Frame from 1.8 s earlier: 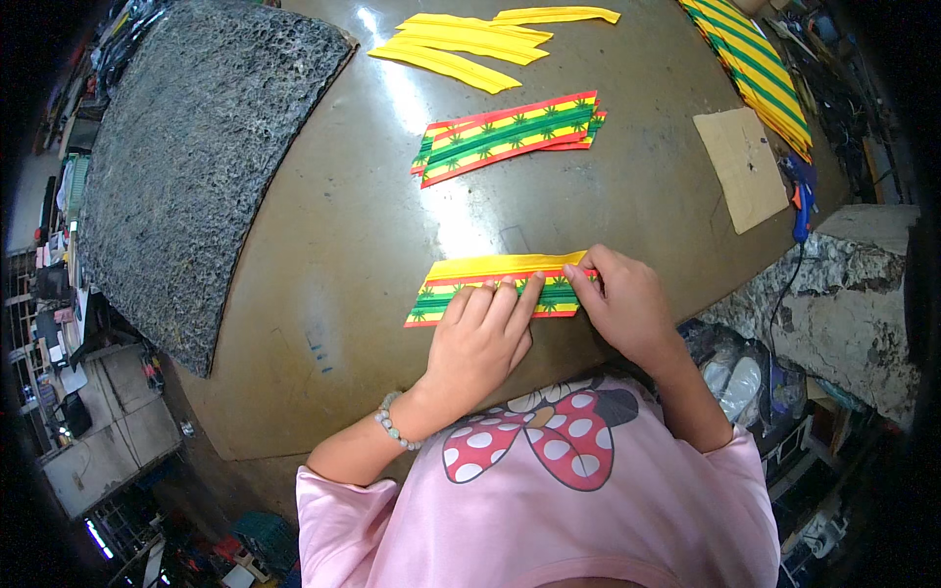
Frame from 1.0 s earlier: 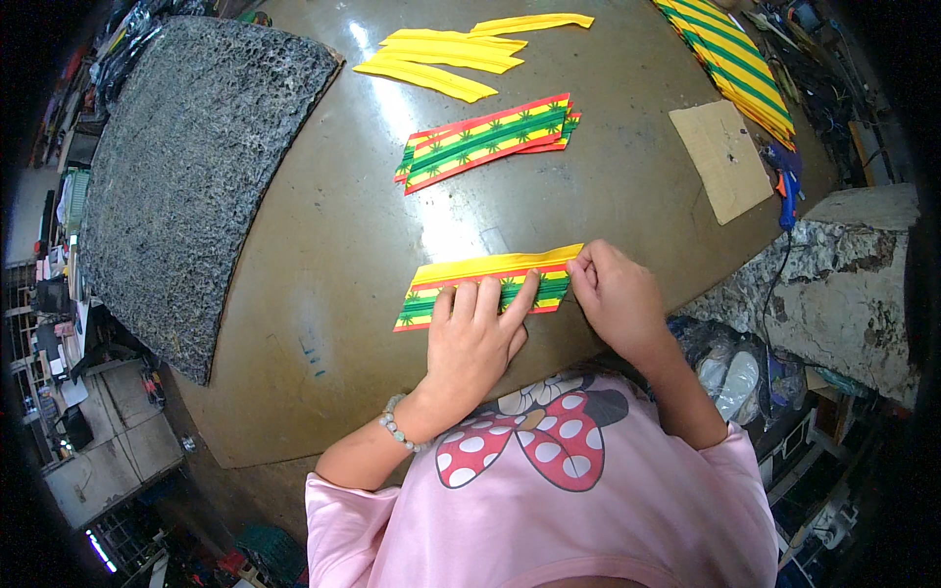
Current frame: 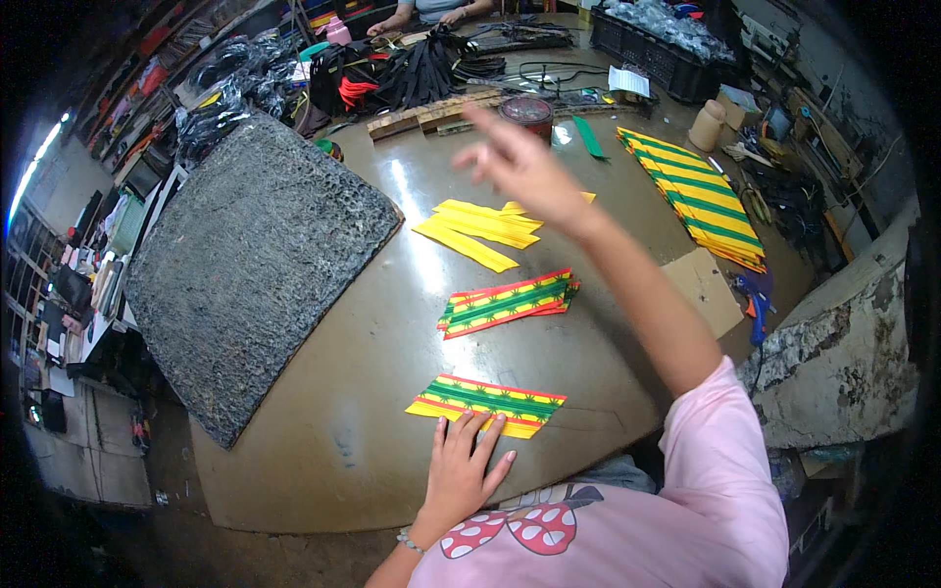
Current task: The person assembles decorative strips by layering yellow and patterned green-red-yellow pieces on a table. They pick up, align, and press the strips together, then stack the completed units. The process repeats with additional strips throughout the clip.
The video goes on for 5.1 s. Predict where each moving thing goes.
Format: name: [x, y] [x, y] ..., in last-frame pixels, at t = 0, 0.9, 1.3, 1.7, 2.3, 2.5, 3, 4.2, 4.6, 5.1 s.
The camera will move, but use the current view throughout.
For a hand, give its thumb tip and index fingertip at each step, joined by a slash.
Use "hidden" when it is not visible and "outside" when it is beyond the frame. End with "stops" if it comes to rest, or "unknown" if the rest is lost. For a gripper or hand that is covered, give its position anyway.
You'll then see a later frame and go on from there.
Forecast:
leaf-patterned strip with yellow strip joined along its edge: [487, 404] [488, 393] [488, 393] [488, 393] [488, 393] [488, 393] [487, 384] [497, 428] [488, 420] [488, 420]
green, yellow and red leaf-patterned strip: [509, 303] [491, 319] [557, 278] [538, 286] [723, 254] [611, 356] [469, 439] [681, 458] [499, 484] [482, 468]
patterned strip with green back and red edges: hidden hidden [535, 342] [505, 302] stops
left hand: [511, 457]/[500, 421] [517, 436]/[508, 403] [516, 437]/[508, 403] [505, 370]/[506, 335] [470, 315]/[466, 285] [414, 399]/[411, 380] [429, 452]/[422, 429] [469, 463]/[465, 447] [424, 467]/[421, 451] [437, 464]/[430, 451]
right hand: [472, 155]/[461, 105] [508, 313]/[500, 305] [553, 282]/[544, 271] [542, 287]/[537, 273] [741, 240]/[724, 220] [602, 344]/[601, 345] [441, 435]/[456, 429] [680, 440]/[681, 425] [487, 472]/[494, 468] [461, 450]/[478, 447]

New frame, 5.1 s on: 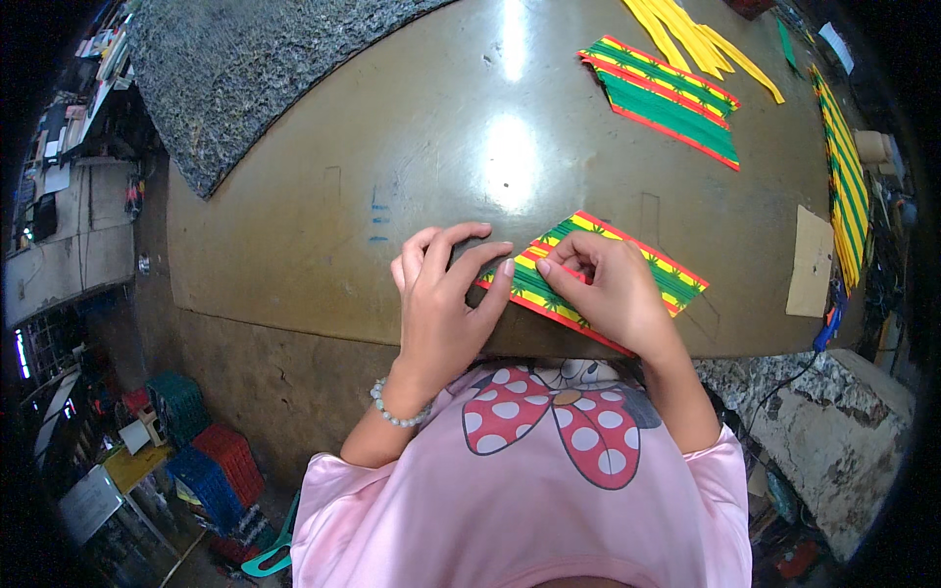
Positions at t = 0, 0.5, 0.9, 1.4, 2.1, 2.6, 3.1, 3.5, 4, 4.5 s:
leaf-patterned strip with yellow strip joined along its edge: [617, 247] [617, 247] [617, 247] [621, 253] [626, 250] [636, 251] [634, 259] [641, 249] [680, 244] [674, 237]
green, yellow and red leaf-patterned strip: [559, 303] [560, 305] [561, 304] [574, 300] [583, 302] [589, 311] [590, 190] [637, 294] [672, 326] [678, 357]
left hand: [503, 275]/[503, 253] [514, 268]/[513, 245] [514, 267]/[514, 241] [514, 275]/[529, 274] [525, 317]/[549, 277] [533, 319]/[558, 269] [529, 261]/[530, 247] [567, 346]/[577, 304] [614, 326]/[669, 288] [630, 334]/[684, 268]
right hand: [543, 268]/[560, 271] [543, 270]/[559, 272] [542, 272]/[559, 270] [592, 279]/[611, 281] [586, 277]/[610, 282] [595, 293]/[589, 284] [685, 262]/[627, 243] [599, 296]/[605, 277] [658, 323]/[666, 307] [657, 362]/[668, 343]

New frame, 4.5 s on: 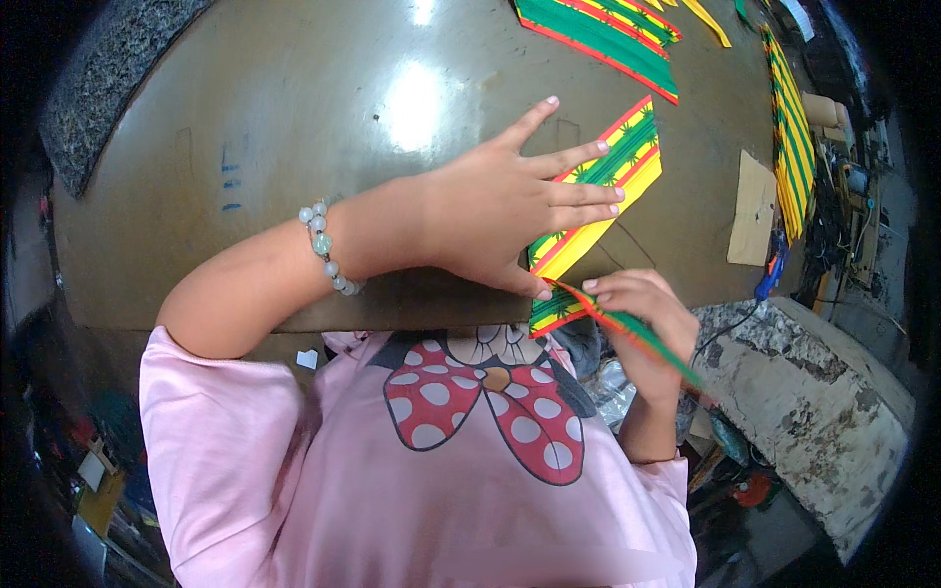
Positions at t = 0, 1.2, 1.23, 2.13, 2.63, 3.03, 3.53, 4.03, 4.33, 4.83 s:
leaf-patterned strip with yellow strip joined along its edge: [600, 173] [608, 163] [609, 162] [589, 157] [583, 155] [589, 158] [583, 159] stops
green, yellow and red leaf-patterned strip: [610, 316] [609, 252] [611, 252] [599, 235] [596, 236] [595, 237] [588, 222] stops
left hand: [548, 290]/[611, 211] [556, 255]/[600, 210] [556, 254]/[600, 210] [532, 254]/[551, 232] [523, 260]/[538, 246] [522, 258]/[540, 245] [520, 233]/[584, 208] [532, 234]/[572, 198] stops
right hand: [584, 323]/[596, 300] [575, 246]/[591, 230] [574, 247]/[590, 230] [588, 232]/[600, 213] [598, 209]/[603, 199] [598, 209]/[609, 199] [612, 206]/[619, 204] [611, 205]/[617, 204] [629, 204]/[634, 206] [631, 206]/[643, 206]

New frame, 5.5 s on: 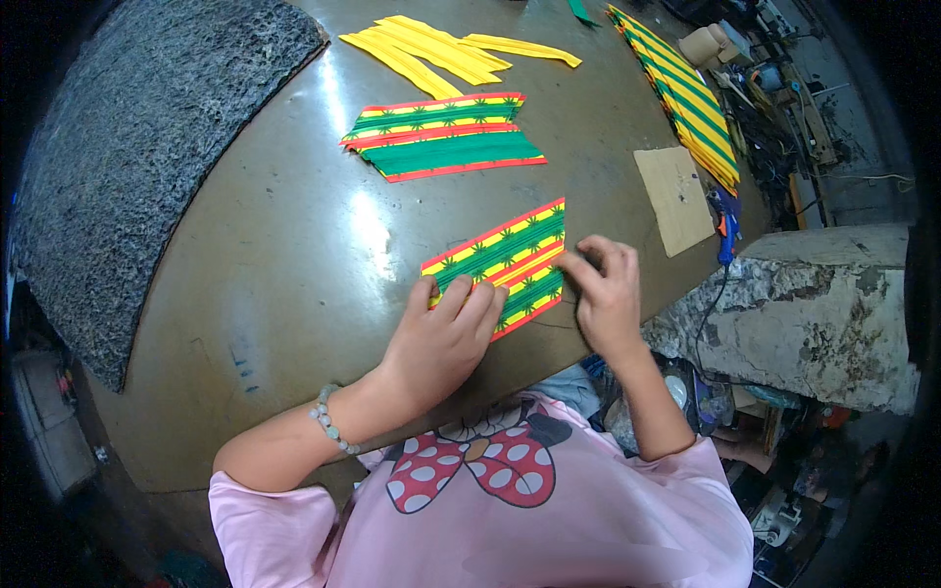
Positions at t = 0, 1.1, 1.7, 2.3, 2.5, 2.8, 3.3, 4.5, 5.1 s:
leaf-patterned strip with yellow strip joined along its edge: [497, 250] [500, 247] [506, 243] [504, 251] [504, 249] [504, 250] [455, 251] [508, 359] [512, 352]
green, yellow and red leaf-patterned strip: [518, 297] [528, 297] [518, 325] [525, 315] [525, 317] [527, 313] [523, 285] [524, 312] [536, 293]
plain yellow strip: [404, 63] [404, 63] [404, 63] [404, 63] [404, 63] [404, 63] [404, 63] [404, 63] [393, 89]
left hand: [475, 328]/[494, 290] [465, 331]/[493, 284] [444, 305]/[488, 263] [455, 290]/[473, 268] [454, 297]/[477, 271] [448, 305]/[478, 273] [463, 352]/[471, 315] unknown
right hand: [577, 283]/[554, 261] [572, 283]/[556, 258] [501, 313]/[491, 297] [482, 333]/[472, 321] [478, 341]/[465, 330] [473, 348]/[458, 335] [518, 287]/[505, 266] [500, 320]/[476, 319] [496, 320]/[477, 303]

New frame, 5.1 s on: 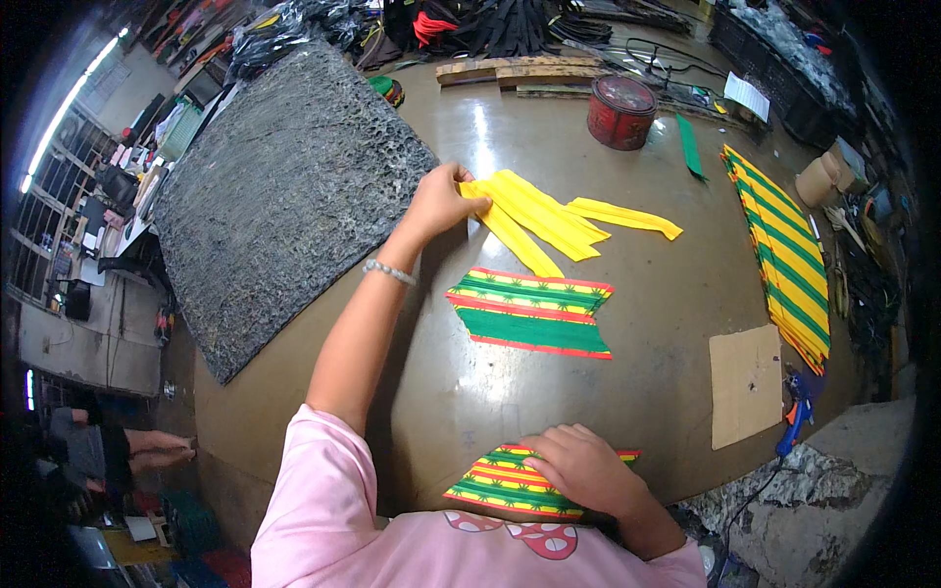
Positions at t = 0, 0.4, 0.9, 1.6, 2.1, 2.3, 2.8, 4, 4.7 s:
leaf-patterned strip with yellow strip joined along its edge: [518, 498] [518, 498] [518, 498] [518, 498] [502, 503] [495, 495] [501, 470] [509, 466] [515, 470]
green, yellow and red leaf-patterned strip: [522, 462] [522, 462] [522, 462] [522, 462] [507, 476] [502, 469] [490, 434] [496, 422] [503, 430]
plain yellow strip: [512, 234] [515, 230] [405, 156] [572, 373] [564, 386] [562, 390] [546, 389] [548, 390] [536, 391]
left hand: [484, 200]/[467, 183] [486, 190]/[478, 180] [391, 143]/[385, 127] [501, 386]/[503, 369] [486, 405]/[495, 390] [483, 411]/[492, 395] [473, 412]/[492, 397] [482, 412]/[490, 402] [490, 438]/[506, 406]
right hand: [531, 466]/[522, 447] [539, 330]/[533, 290] [532, 199]/[528, 180] [596, 397]/[622, 367] [529, 461]/[538, 448] [519, 449]/[529, 444] [522, 409]/[540, 408] [534, 405]/[559, 403] [522, 405]/[544, 401]

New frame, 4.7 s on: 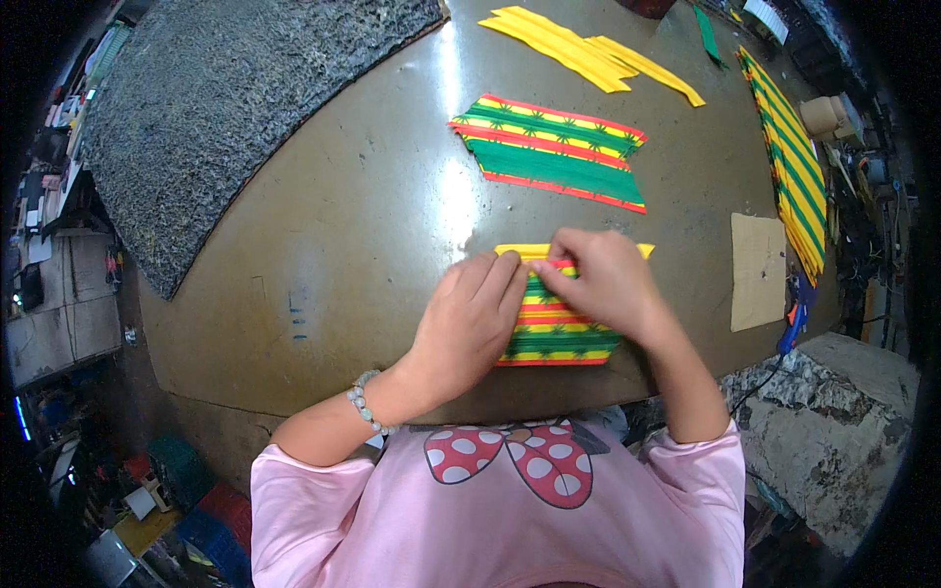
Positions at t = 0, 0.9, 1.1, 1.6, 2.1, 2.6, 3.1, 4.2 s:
leaf-patterned strip with yellow strip joined along its edge: [547, 344] [543, 341] [545, 340] [468, 334] [452, 338] [454, 333] [464, 334] [475, 311]
green, yellow and red leaf-patterned strip: [545, 288] [547, 284] [548, 282] [500, 283] [567, 282] [556, 281] [505, 278] [507, 270]
left hand: [501, 307]/[523, 266] [527, 311]/[539, 266] [526, 314]/[536, 264] [559, 307]/[561, 261] [552, 307]/[565, 266] [559, 303]/[581, 264] [568, 311]/[587, 264] [581, 289]/[592, 254]
right hand: [539, 265]/[562, 262] [575, 262]/[595, 262] [574, 262]/[594, 261] [581, 264]/[607, 264] [601, 262]/[618, 262] [605, 264]/[621, 263] [617, 266]/[628, 264] [613, 296]/[616, 261]

